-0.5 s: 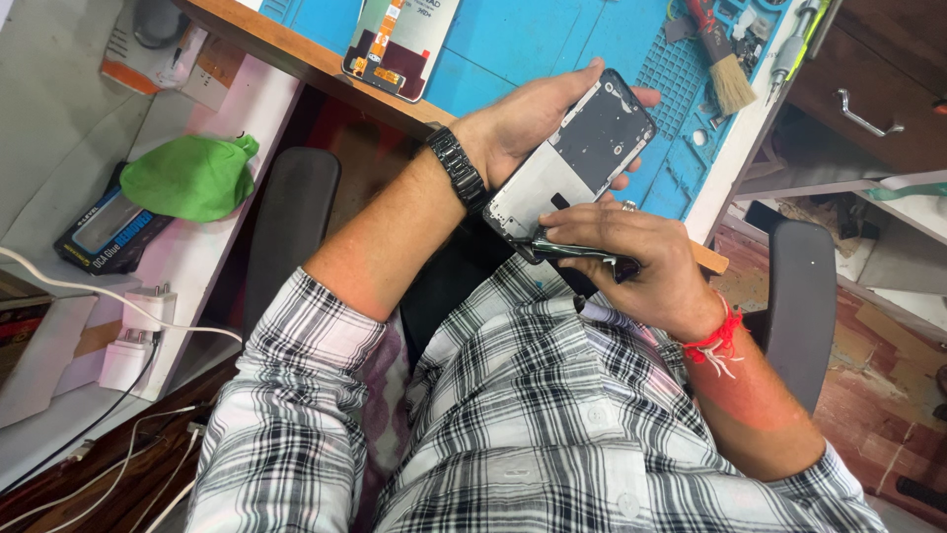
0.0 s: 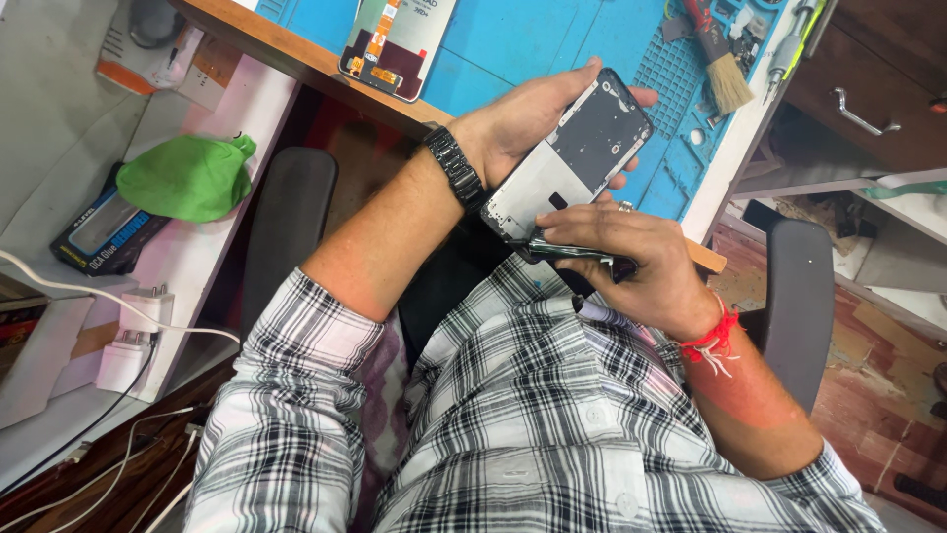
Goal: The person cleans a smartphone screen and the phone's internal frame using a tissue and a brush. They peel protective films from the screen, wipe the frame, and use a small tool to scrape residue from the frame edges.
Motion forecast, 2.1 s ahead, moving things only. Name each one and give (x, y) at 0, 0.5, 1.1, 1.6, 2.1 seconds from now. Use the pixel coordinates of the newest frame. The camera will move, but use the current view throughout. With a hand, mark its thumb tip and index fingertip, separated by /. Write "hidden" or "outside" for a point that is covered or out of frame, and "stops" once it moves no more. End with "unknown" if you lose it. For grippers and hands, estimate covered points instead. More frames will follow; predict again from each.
black and silver phone frame: (567, 164) (567, 164) (538, 103) (544, 109) (545, 107)
black scraping tool: (579, 255) (582, 257) (642, 240) stops
left hand: (595, 58)/(655, 103) (592, 60)/(655, 102) (451, 36)/outside (463, 42)/outside (463, 41)/outside
right hand: (560, 265)/(551, 235) (567, 266)/(558, 236) (628, 241)/(642, 213) stops

